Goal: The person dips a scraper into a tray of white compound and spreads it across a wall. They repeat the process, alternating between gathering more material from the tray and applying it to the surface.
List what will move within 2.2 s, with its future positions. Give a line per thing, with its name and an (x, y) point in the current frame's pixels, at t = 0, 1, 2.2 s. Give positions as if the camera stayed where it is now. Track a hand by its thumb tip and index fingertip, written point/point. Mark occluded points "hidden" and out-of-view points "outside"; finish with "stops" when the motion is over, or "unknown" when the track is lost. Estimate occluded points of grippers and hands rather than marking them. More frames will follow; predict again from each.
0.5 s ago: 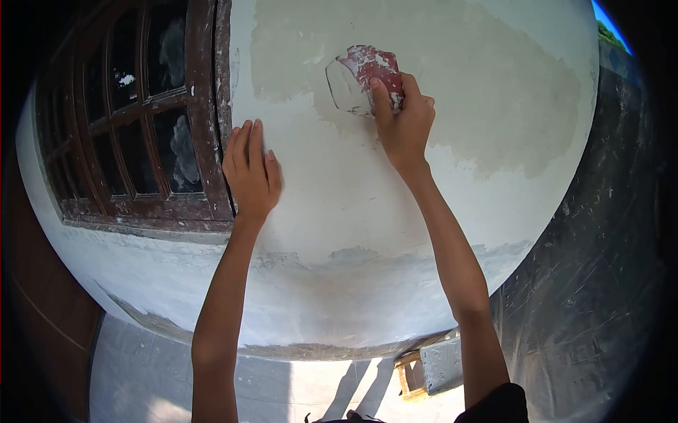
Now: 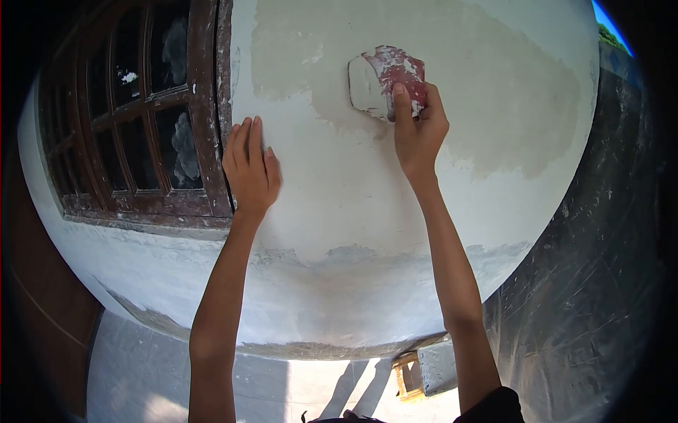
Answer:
red plaster-covered scraper: (387, 82) (414, 51) (377, 56)
right hand: (397, 85)/(401, 89) (424, 52)/(433, 55) (386, 57)/(403, 64)

